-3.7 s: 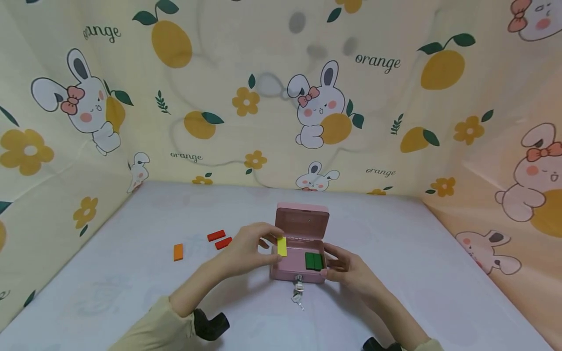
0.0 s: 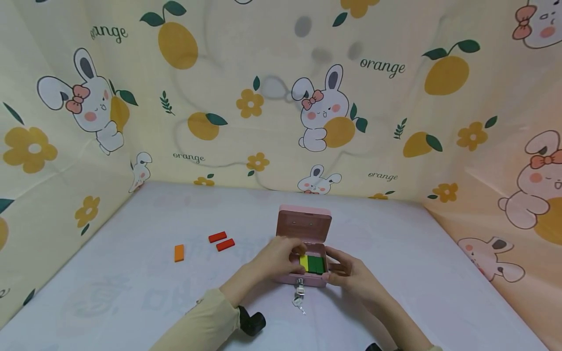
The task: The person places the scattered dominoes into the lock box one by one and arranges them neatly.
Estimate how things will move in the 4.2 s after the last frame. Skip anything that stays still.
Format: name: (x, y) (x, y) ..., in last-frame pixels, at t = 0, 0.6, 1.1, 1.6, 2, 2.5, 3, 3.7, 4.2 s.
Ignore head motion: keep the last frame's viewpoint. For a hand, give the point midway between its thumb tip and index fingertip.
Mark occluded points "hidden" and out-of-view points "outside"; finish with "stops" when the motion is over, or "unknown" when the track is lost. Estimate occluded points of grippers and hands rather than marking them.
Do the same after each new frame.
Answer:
left hand: (312, 261) (312, 261) (298, 245) (220, 228) (191, 235) (183, 247) stops

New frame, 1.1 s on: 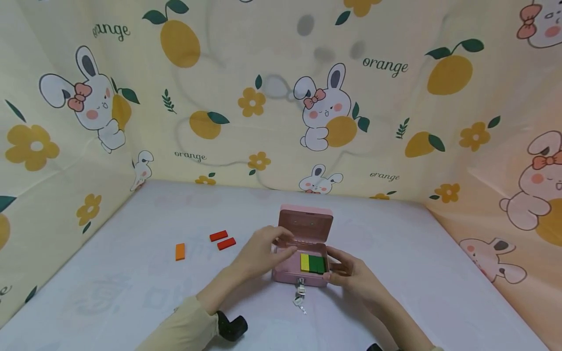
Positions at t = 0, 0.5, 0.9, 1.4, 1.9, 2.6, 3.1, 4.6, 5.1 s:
left hand: (299, 244) (221, 227) (192, 234) (184, 246) (183, 248) (185, 249) stops

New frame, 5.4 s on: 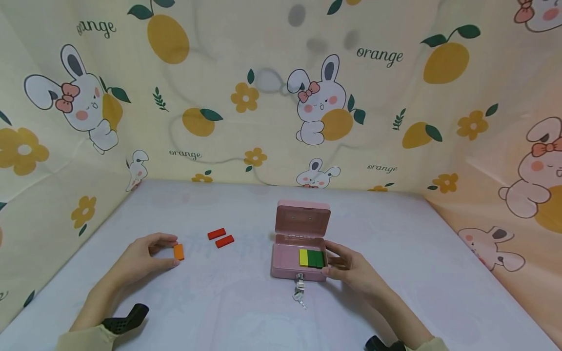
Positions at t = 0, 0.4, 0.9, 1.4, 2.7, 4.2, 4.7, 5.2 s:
orange domino: (178, 252) (178, 250) (178, 246) (182, 246) (195, 246) (214, 254) (217, 253) (226, 257)
left hand: (185, 249) (184, 247) (185, 244) (189, 243) (201, 245) (220, 254) (224, 255) (232, 258)

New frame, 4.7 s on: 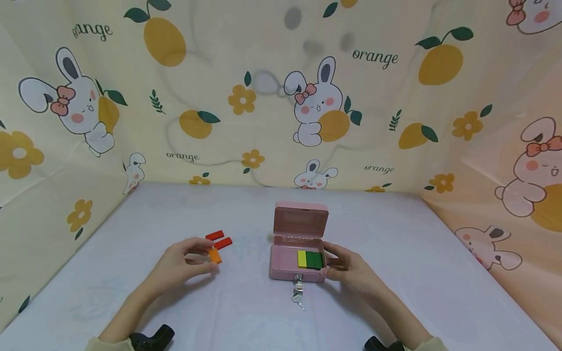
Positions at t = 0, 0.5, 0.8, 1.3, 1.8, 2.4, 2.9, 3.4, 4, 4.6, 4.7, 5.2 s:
orange domino: (215, 255) (224, 259) (231, 261) (242, 258) (259, 253) (276, 250) (286, 249) (290, 249) (291, 249) (294, 256) stops
left hand: (222, 257) (230, 260) (236, 261) (247, 258) (265, 253) (283, 250) (293, 248) (297, 249) (298, 251) (300, 254) stops

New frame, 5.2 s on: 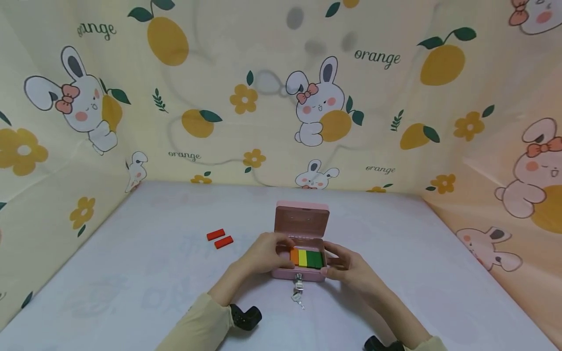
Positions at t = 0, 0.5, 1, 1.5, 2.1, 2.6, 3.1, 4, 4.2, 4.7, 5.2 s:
left hand: (301, 255) (301, 256) (301, 255) (301, 255) (301, 254) (279, 241) (235, 227) (219, 233) stops

